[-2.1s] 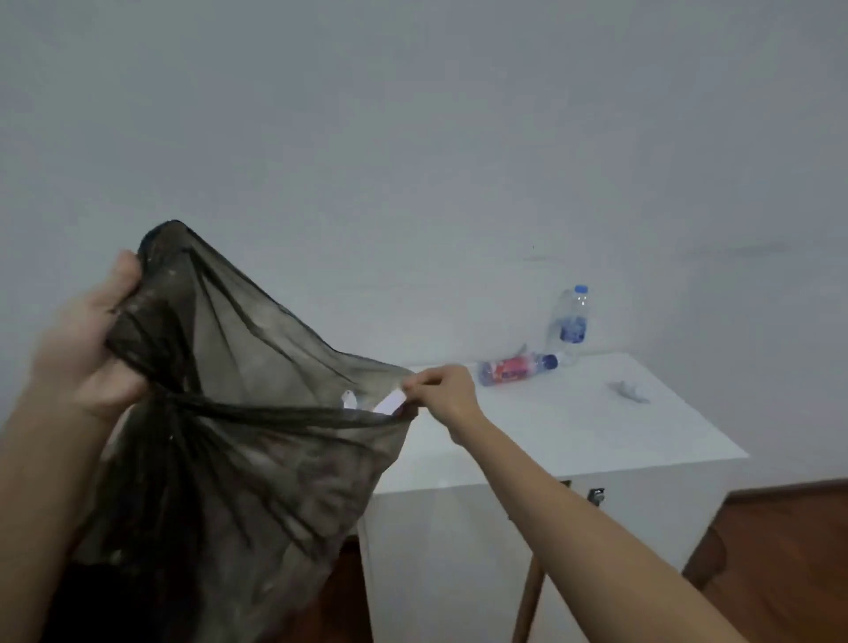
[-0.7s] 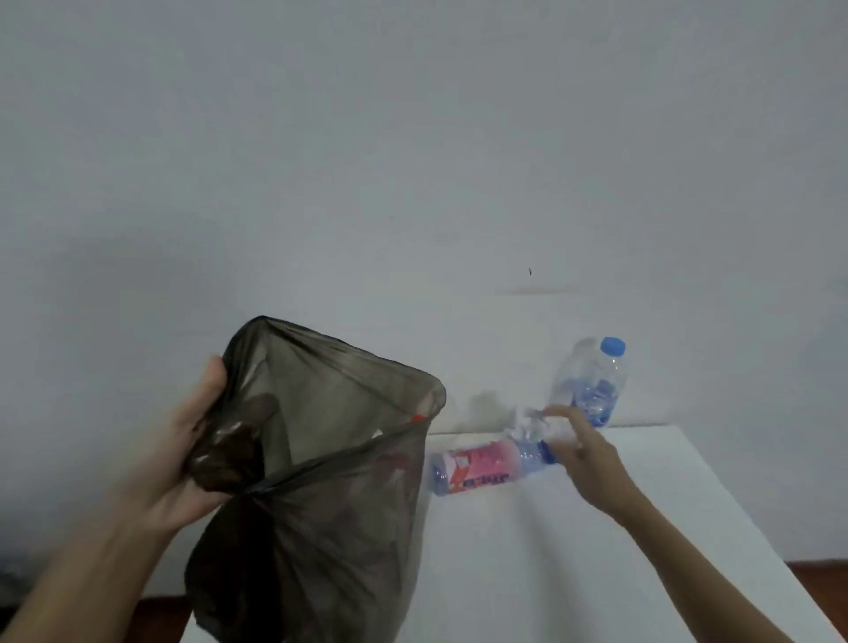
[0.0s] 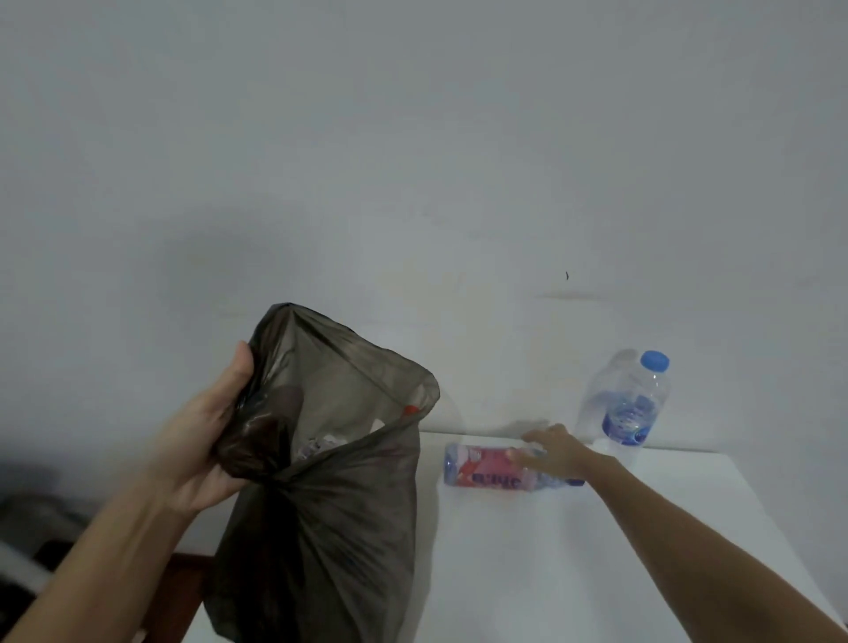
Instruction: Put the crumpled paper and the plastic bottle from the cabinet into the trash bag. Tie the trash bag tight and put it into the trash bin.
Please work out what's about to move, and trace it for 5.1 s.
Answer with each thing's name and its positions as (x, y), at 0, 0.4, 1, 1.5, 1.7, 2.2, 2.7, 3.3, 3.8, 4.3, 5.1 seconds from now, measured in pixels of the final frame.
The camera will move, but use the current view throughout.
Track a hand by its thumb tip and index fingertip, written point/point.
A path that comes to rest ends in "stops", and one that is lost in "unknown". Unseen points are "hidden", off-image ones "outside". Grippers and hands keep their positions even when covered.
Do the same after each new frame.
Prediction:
black translucent trash bag: (325, 484) (320, 489) (265, 490) (214, 508) (220, 484) (305, 477) (287, 473) (323, 478) (451, 451) (470, 467) (460, 469)
plastic bottle with pink label: (504, 469) (504, 469) (501, 470) (316, 438) (279, 459) (381, 529) (359, 533) (407, 526) hidden hidden hidden
clear bottle with blue label: (633, 411) (633, 411) (633, 411) (633, 411) (633, 411) (591, 403) (348, 442) (369, 472) (408, 470) (422, 425) hidden
larger crumpled white paper: (322, 445) (310, 449) hidden hidden hidden (295, 486) hidden hidden hidden hidden hidden
small crumpled white paper: (533, 447) (524, 396) (314, 452) (346, 483) (357, 494) (382, 518) (350, 526) (411, 508) hidden hidden hidden
left hand: (272, 343)/(364, 359) (280, 357)/(353, 370) (189, 354)/(278, 349) (222, 342)/(310, 353) (164, 322)/(269, 336) (288, 299)/(347, 331) (268, 332)/(339, 345) (267, 311)/(328, 346) (244, 359)/(250, 384) (307, 329)/(313, 355) (419, 350)/(438, 360)
right hand: (506, 462)/(525, 444) (511, 394)/(513, 390) (503, 521)/(521, 467) (328, 449)/(314, 413) (501, 363)/(502, 342) (648, 362)/(629, 352) (413, 432)/(403, 399) (509, 480)/(486, 472) (607, 305)/(607, 315) (372, 464)/(391, 338) (449, 365)/(459, 298)

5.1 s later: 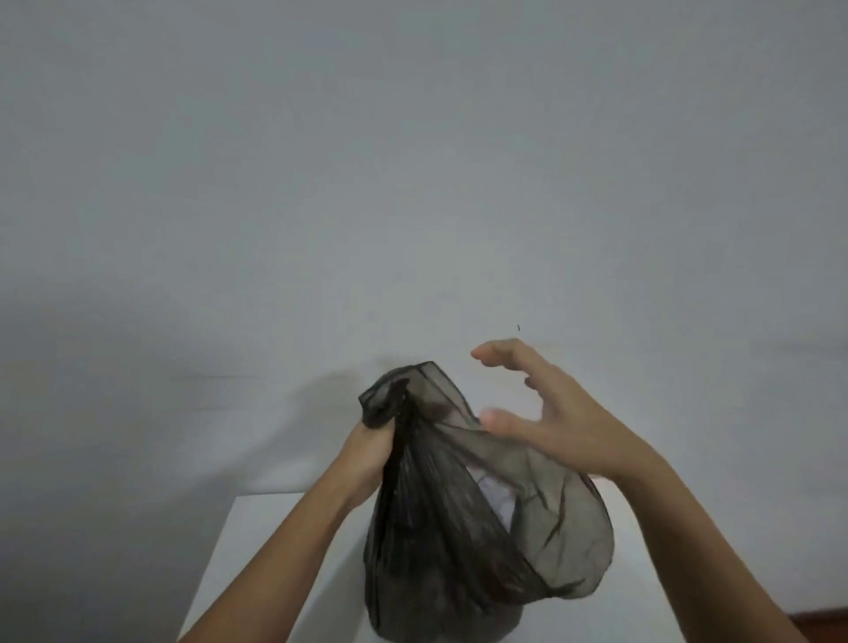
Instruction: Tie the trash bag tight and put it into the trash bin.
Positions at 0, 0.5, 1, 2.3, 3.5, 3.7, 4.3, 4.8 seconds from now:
black translucent trash bag: (464, 517) (456, 530) (443, 532) (451, 533) (475, 535) (478, 527) (491, 542) (475, 527)
left hand: (413, 401)/(431, 409) (369, 362)/(384, 397) (360, 366)/(382, 409) (367, 391)/(381, 422) (471, 435)/(477, 441) (418, 414)/(440, 418) (522, 517)/(507, 502) (461, 438)/(445, 449)
right hand: (475, 414)/(471, 351) (634, 443)/(629, 441) (452, 517)/(482, 439) (556, 376)/(548, 437) (496, 450)/(489, 469) (541, 426)/(508, 412) (509, 408)/(502, 413) (523, 601)/(508, 464)

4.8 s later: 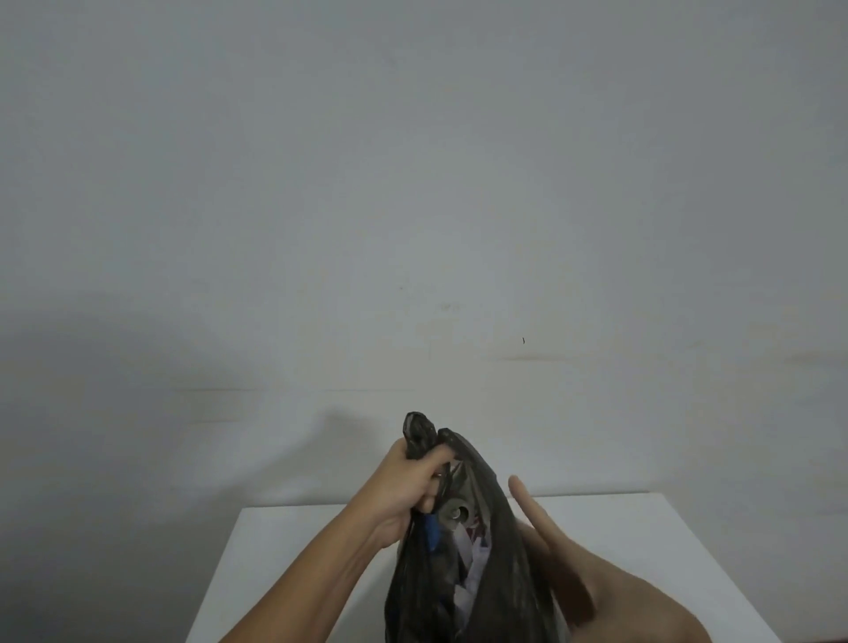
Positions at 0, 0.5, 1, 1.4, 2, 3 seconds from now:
black translucent trash bag: (466, 550) (475, 564) (488, 574) (486, 573) (490, 576) (489, 591)
left hand: (453, 457)/(435, 468) (477, 472)/(487, 484) (543, 494)/(530, 471) (523, 474)/(533, 492) (358, 394)/(435, 425) (480, 445)/(499, 461)
right hand: (515, 630)/(500, 484) (520, 486)/(514, 498) (488, 427)/(500, 415) (495, 457)/(486, 457) (502, 434)/(506, 450) (504, 444)/(502, 471)

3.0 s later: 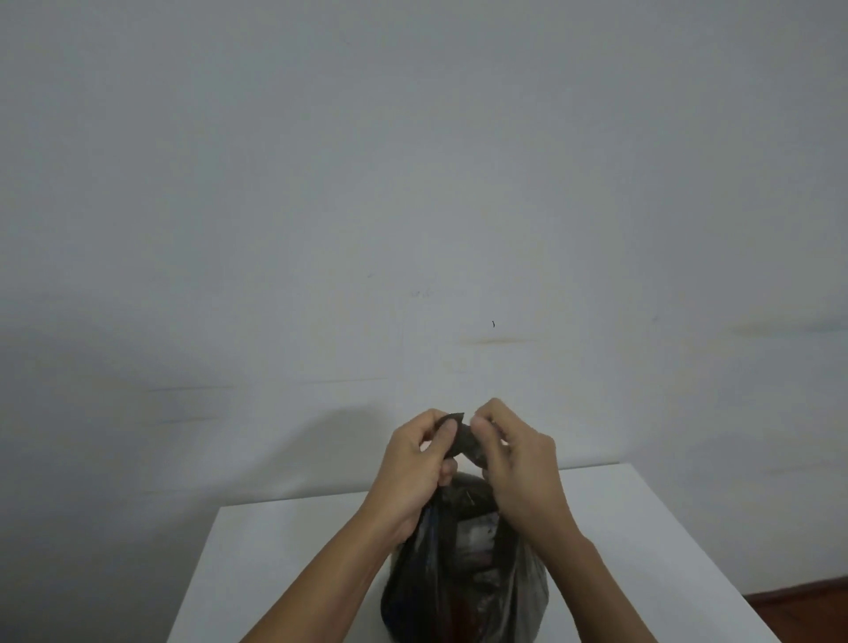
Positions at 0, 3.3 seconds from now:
black translucent trash bag: (464, 557) outside
left hand: (453, 421)/(471, 435) outside
right hand: (474, 418)/(474, 444) outside

